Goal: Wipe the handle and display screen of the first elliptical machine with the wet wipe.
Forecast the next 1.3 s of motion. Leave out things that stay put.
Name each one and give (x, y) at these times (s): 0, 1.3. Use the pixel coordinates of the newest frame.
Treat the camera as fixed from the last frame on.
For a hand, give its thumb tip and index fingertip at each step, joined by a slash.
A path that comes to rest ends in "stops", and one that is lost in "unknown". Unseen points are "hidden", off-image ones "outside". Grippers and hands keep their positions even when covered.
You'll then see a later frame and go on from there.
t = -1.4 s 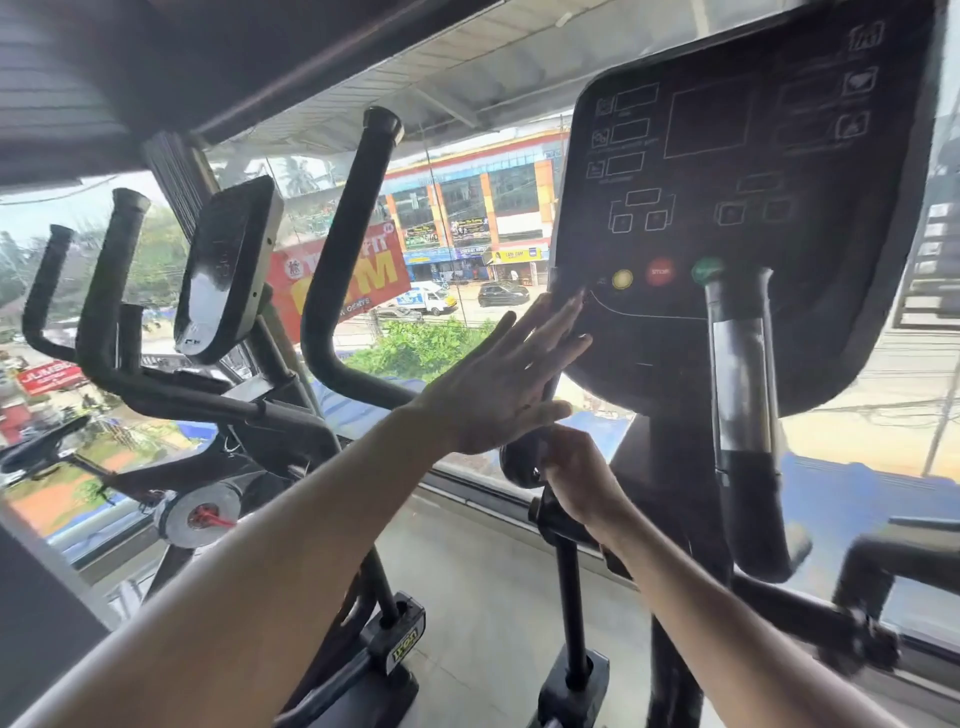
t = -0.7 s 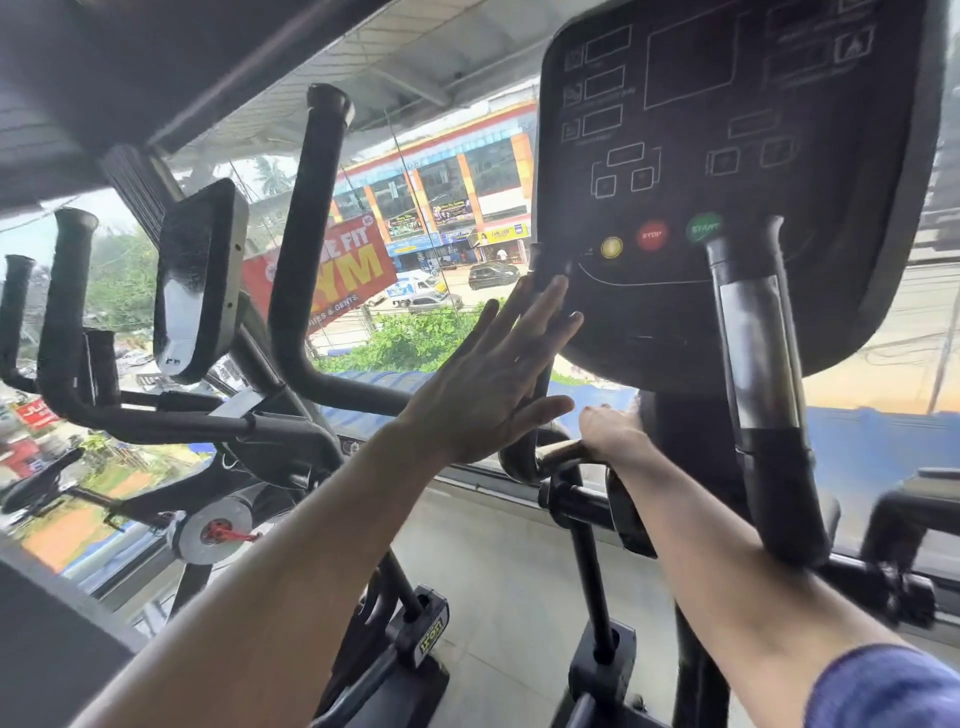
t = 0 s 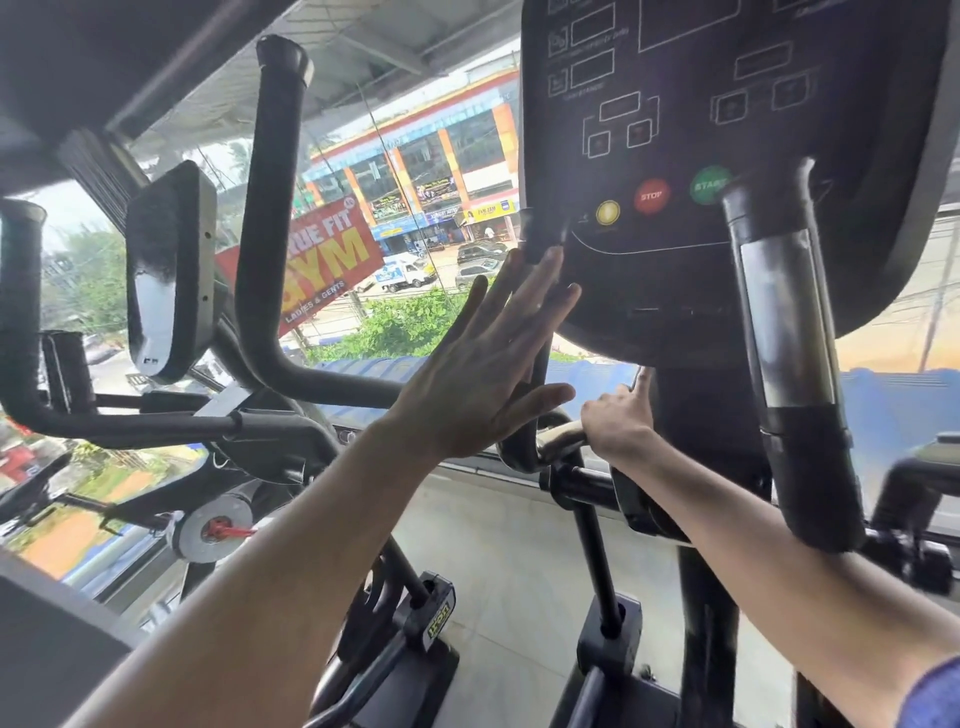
right hand: (598, 425)/(601, 423) (525, 511)/(505, 494)

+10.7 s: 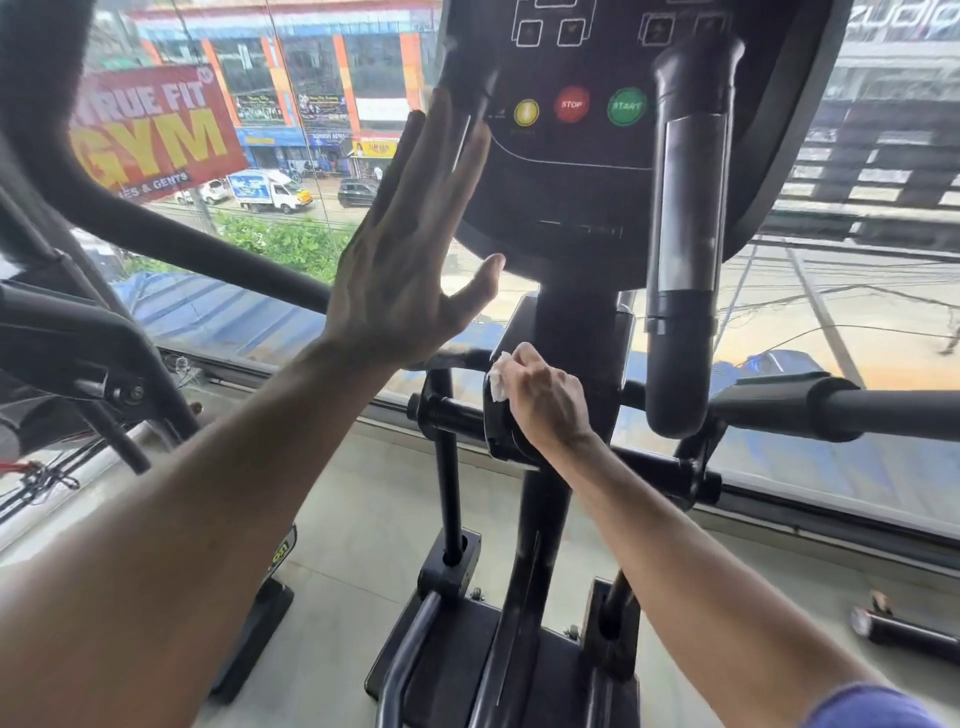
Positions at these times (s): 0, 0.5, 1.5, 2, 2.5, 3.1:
white wet wipe: (497, 383) (495, 425) (510, 417) hidden hidden (541, 485)
right hand: (516, 379)/(509, 387) (519, 436)/(521, 447) (525, 422)/(529, 432) (547, 439)/(531, 430) (545, 428)/(538, 425) (537, 448)/(525, 443)

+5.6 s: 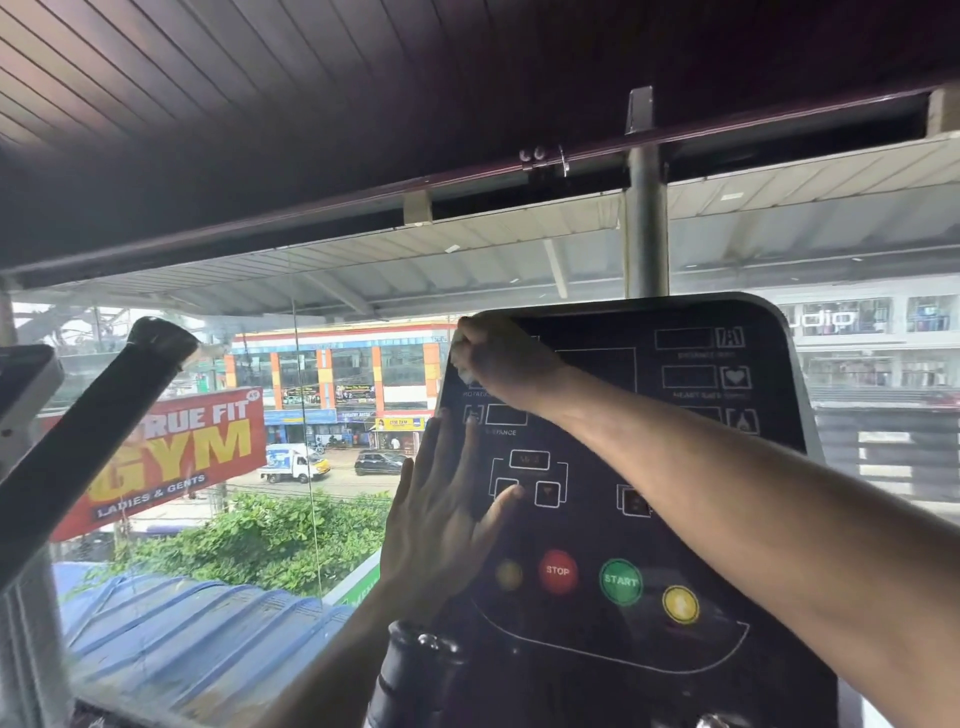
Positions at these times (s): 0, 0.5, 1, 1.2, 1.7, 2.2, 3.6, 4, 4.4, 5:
white wet wipe: hidden (541, 338) (586, 340) (585, 344) (582, 348) hidden (700, 298) (759, 378) (780, 317) (813, 437)
left hand: (518, 488)/(473, 413) (518, 487)/(473, 412) (517, 488)/(476, 417) (530, 501)/(497, 421) stops
right hand: (479, 337)/(482, 336) (558, 357)/(555, 361) (618, 356)/(611, 361) (594, 367)/(590, 376) (602, 369)/(594, 369) (746, 332)/(722, 324) (737, 301)/(707, 297) (798, 406)/(760, 389) (802, 332)/(785, 323) (823, 430)/(804, 414)

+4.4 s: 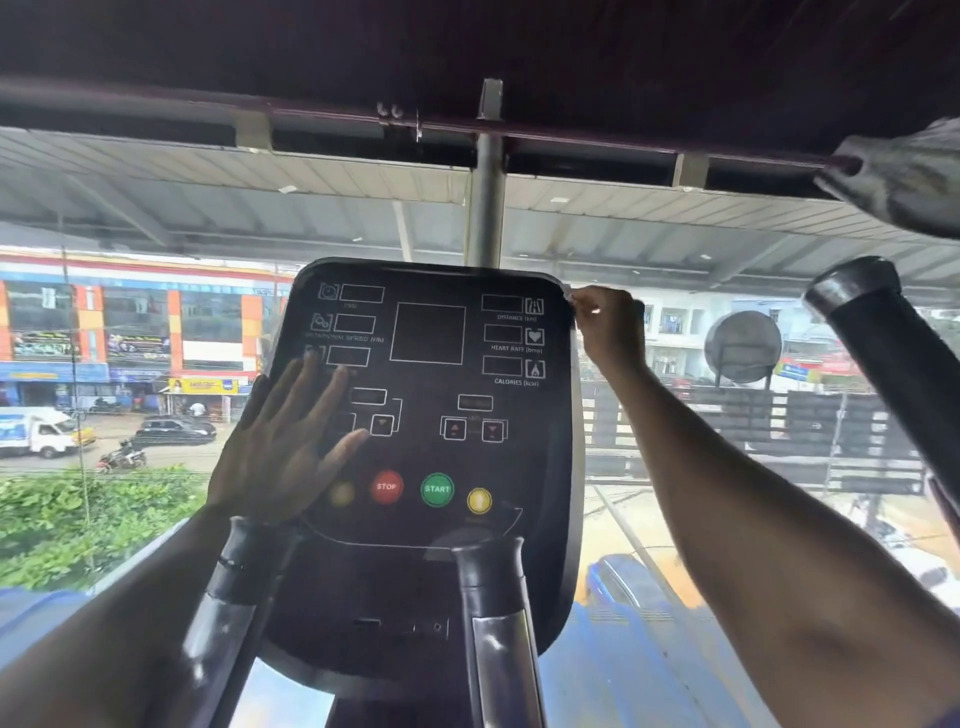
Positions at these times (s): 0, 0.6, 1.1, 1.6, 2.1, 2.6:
white wet wipe: (569, 296) (577, 382) (557, 392) (530, 285) (528, 339) (495, 362)
right hand: (580, 308)/(571, 301) (583, 376)/(573, 365) (558, 402)/(557, 399) (543, 298)/(534, 302) (535, 341)/(535, 341) (513, 361)/(505, 358)

